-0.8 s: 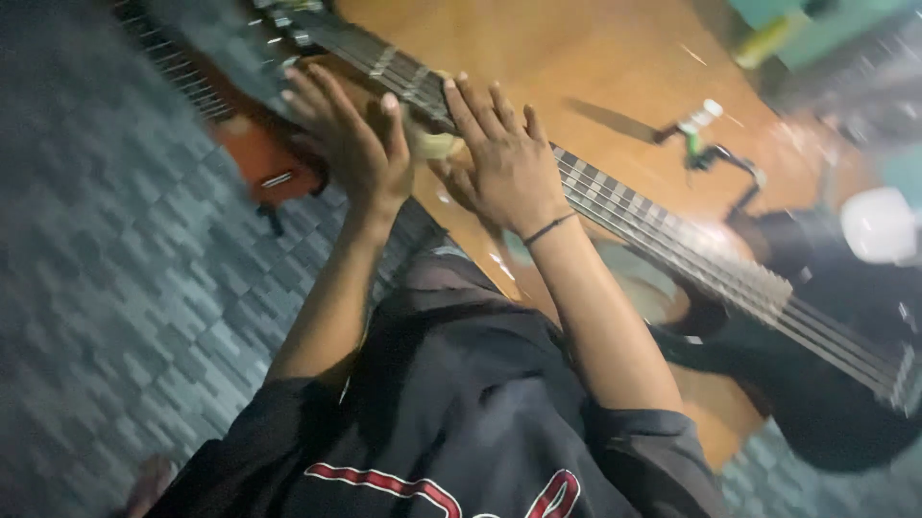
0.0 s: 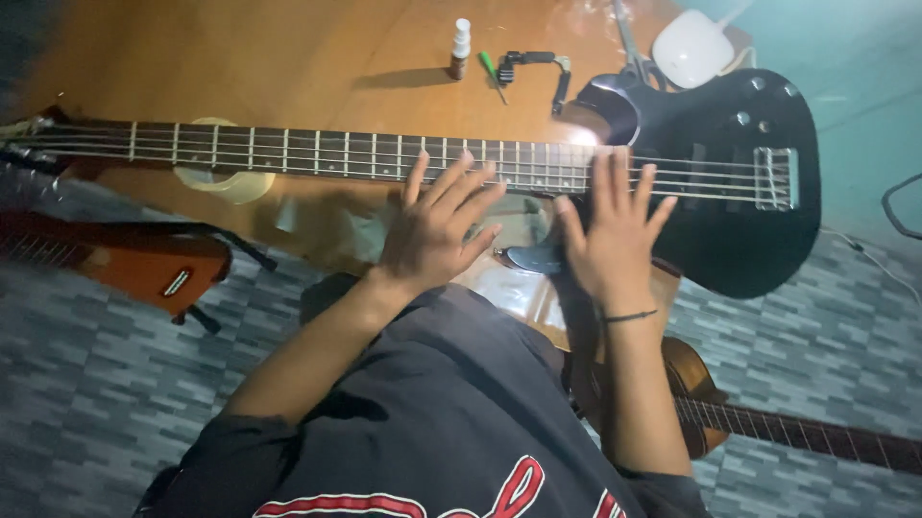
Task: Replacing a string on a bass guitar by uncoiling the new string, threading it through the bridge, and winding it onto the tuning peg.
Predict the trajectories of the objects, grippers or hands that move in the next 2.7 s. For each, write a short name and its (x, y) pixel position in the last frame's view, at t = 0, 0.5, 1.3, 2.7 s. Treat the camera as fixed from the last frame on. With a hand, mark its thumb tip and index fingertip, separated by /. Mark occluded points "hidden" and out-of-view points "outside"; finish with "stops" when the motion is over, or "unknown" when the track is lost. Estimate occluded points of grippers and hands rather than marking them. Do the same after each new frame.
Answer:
grey-green cloth: (519, 223) (484, 221) (433, 237) (413, 237)
left hand: (501, 231)/(503, 190) (459, 240)/(453, 226) (384, 227)/(396, 252) (248, 199)/(374, 225)
right hand: (557, 204)/(600, 154) (526, 219)/(555, 156) (409, 257)/(413, 213) (427, 201)/(410, 208)

